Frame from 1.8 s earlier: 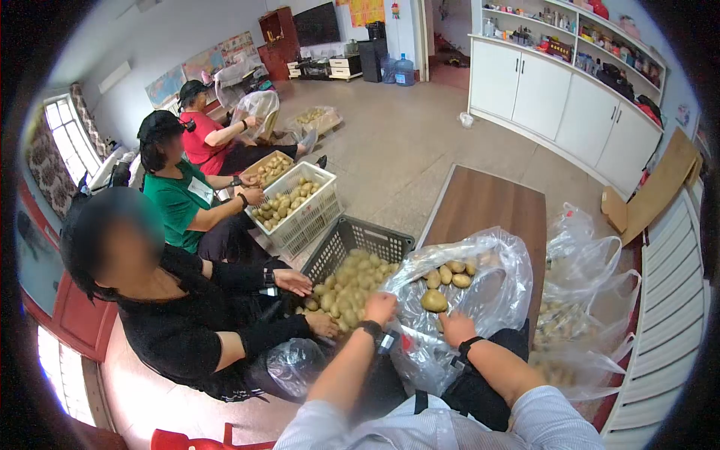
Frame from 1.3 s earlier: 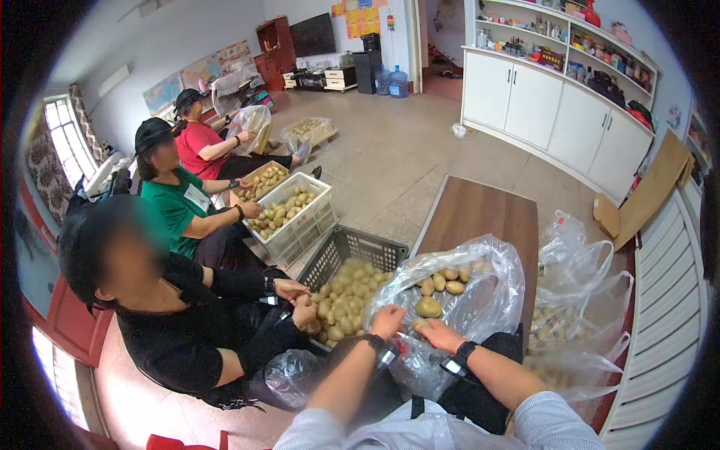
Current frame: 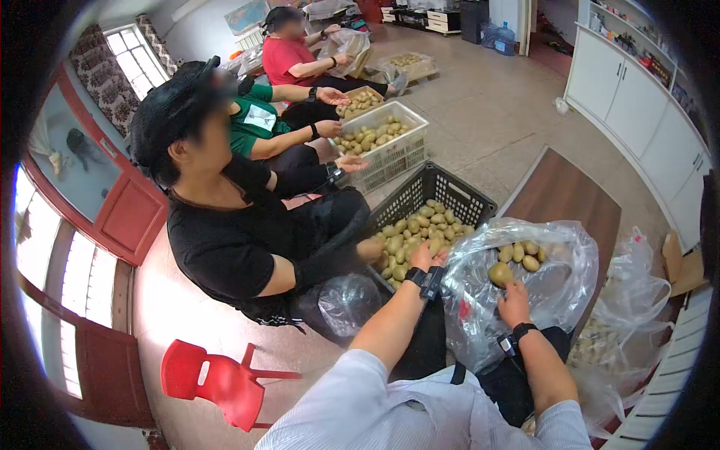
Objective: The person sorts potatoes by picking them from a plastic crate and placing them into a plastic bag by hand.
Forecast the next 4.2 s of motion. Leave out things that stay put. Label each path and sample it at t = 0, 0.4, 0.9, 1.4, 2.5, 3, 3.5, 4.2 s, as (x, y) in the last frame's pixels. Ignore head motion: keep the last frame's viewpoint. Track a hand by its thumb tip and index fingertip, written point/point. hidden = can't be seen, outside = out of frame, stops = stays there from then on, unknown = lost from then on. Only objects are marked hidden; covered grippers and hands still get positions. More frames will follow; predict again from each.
large round potato: (501, 273) (499, 273) (498, 273) (498, 274) (499, 289) (499, 293) (499, 295) (497, 299)
left hand: (426, 241)/(432, 241) (438, 249)/(430, 249) (436, 257)/(426, 258) (438, 262)/(423, 258) (432, 265)/(422, 260) (431, 264)/(421, 261) (426, 250)/(425, 255) (425, 244)/(430, 243)
right hand: (502, 299)/(507, 284) (504, 295)/(506, 275) (502, 290)/(502, 270) (502, 291)/(503, 272) (505, 292)/(504, 285) (505, 298)/(505, 288) (504, 303)/(504, 290) (502, 307)/(502, 294)

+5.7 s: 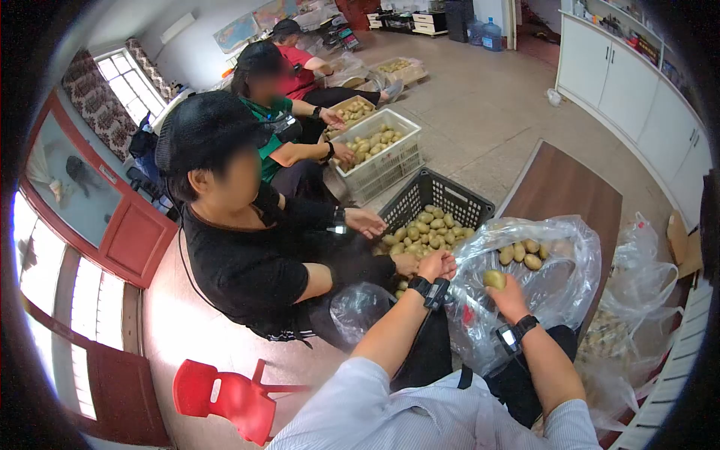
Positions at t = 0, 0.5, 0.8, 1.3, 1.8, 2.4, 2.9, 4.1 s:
large round potato: (494, 280) (468, 268) (466, 272) (454, 254) hidden hidden hidden hidden
pale oval potato: (506, 254) (506, 254) (506, 254) (506, 254) (506, 254) (506, 256) (503, 265) (505, 295)
yellow oval potato: (519, 252) (519, 252) (519, 252) (519, 252) (519, 252) hidden hidden (526, 289)
left hand: (443, 251)/(449, 254) (463, 249)/(467, 258) (467, 253)/(472, 259) (441, 242)/(450, 247) (418, 254)/(420, 253) (426, 254)/(427, 257) (435, 247)/(438, 249) (447, 249)/(450, 252)
right hand: (490, 290)/(499, 276) (472, 269)/(473, 270) (477, 264)/(479, 266) (481, 284)/(483, 282) (514, 282)/(518, 272) (510, 260)/(512, 246) (507, 262)/(508, 250) (512, 304)/(511, 298)

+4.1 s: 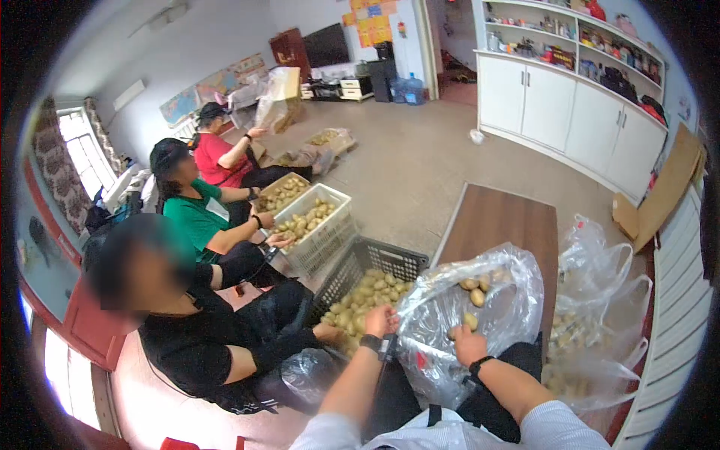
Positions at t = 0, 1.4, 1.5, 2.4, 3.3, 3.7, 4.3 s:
pale oval potato: (454, 333) (425, 324) (423, 325) (378, 306) hidden hidden hidden
yellow oval potato: (470, 322) (462, 322) (462, 322) (460, 324) (460, 330) (459, 329) (423, 314)
left hand: (387, 306)/(390, 308) (401, 305)/(405, 309) (405, 305)/(409, 310) (365, 304)/(372, 306) (375, 327)/(365, 329) (368, 307)/(371, 311) (408, 305)/(414, 311)
right hand: (460, 339)/(458, 334) (428, 321)/(425, 324) (424, 319)/(422, 325) (463, 330)/(462, 315) (464, 336)/(462, 332) (458, 338)/(460, 331) (424, 315)/(425, 314)

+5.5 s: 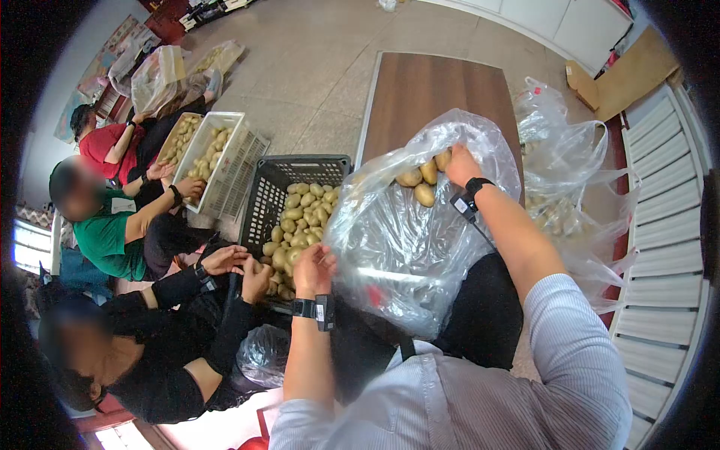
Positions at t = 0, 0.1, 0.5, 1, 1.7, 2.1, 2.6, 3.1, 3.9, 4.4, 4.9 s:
yellow oval potato: (443, 160) (442, 159) (438, 161) (436, 201) (432, 208) (429, 214) (391, 298) (376, 278) (304, 257) hidden hidden
golden oval potato: (424, 196) (424, 196) (424, 196) (424, 196) (424, 196) (424, 196) (424, 196) (424, 196) (424, 196) (416, 210) (410, 216)
left hand: (311, 246)/(316, 247) (318, 243)/(324, 245) (322, 241)/(327, 241) (324, 241)/(331, 241) (325, 242)/(330, 242) (330, 246)/(335, 247) (357, 251)/(361, 251) (381, 269)/(385, 268) (292, 252)/(297, 251) (310, 265)/(309, 269) (291, 252)/(297, 252)
right hand: (450, 155)/(451, 144) (444, 158)/(449, 149) (433, 165)/(443, 155) (435, 209)/(442, 188) (433, 228)/(433, 222) (430, 223)/(433, 210) (395, 287)/(387, 297) (383, 275)/(380, 285) (407, 261)/(407, 253) (421, 232)/(414, 207) (419, 235)/(410, 215)

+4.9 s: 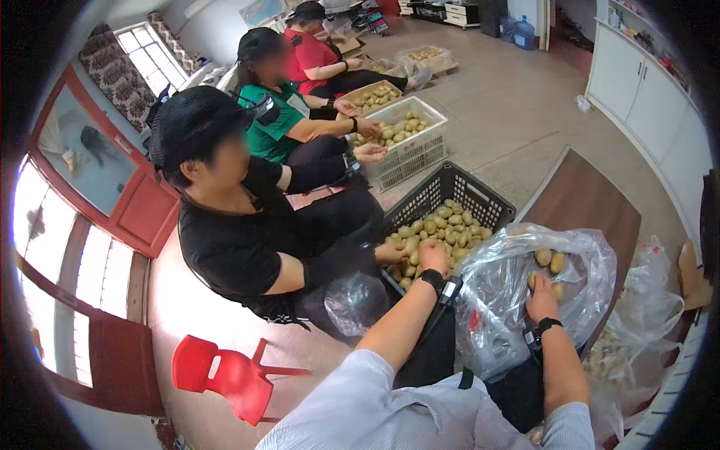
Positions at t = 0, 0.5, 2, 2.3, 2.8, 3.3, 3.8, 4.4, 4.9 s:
golden oval potato: (533, 281) (516, 299) (484, 263) (465, 251) hidden hidden hidden hidden hidden
small golden potato: (558, 290) (558, 290) (553, 285) (548, 288) (541, 293) (533, 298) (523, 297) (492, 279) (462, 255)
left hand: (440, 244)/(443, 247) (480, 254)/(483, 257) (489, 254)/(491, 257) (464, 240)/(471, 243) (445, 247)/(445, 250) (445, 268)/(433, 264) (461, 245)/(463, 249) (490, 268)/(489, 272) (462, 242)/(466, 252)
right hand: (535, 297)/(539, 278) (517, 308)/(520, 293) (550, 291)/(558, 282) (548, 298)/(553, 290) (534, 308)/(539, 301) (531, 306)/(540, 299) (523, 300)/(523, 301) (503, 281)/(494, 282) (509, 294)/(508, 289)

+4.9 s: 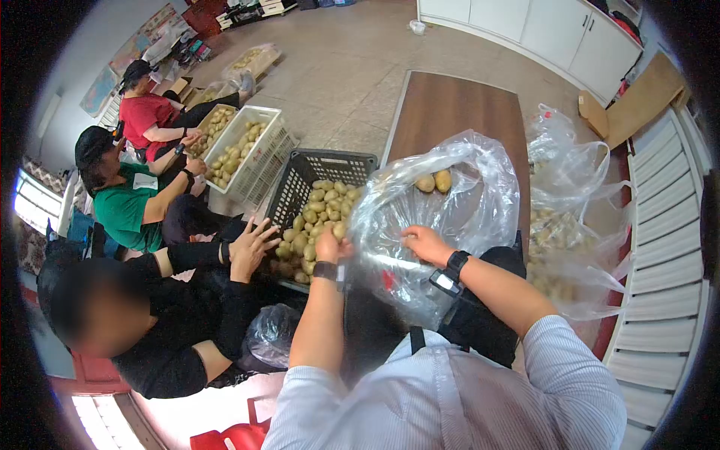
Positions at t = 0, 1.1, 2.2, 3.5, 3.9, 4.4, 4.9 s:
clear plastic bag: (434, 220) (434, 207) (434, 206) (435, 213) (437, 220) (426, 231) (428, 229)
brownish round potato: (425, 182) (425, 182) (422, 175) (426, 195) (432, 199) (434, 220) (432, 258)
long golden potato: (443, 180) (443, 180) hidden (428, 179) (430, 186) (425, 197) (425, 197)
left hand: (331, 219)/(341, 225) (375, 217)/(376, 221) (373, 218)/(374, 221) (374, 222)/(374, 227) (366, 225)/(368, 229) (360, 230)/(366, 238) (392, 239)/(393, 242)
right hand: (403, 240)/(401, 236) (443, 164)/(446, 165) (421, 183)/(425, 168) (430, 207)/(424, 188) (437, 222)/(430, 208) (435, 236)/(436, 217) (432, 252)/(428, 258)

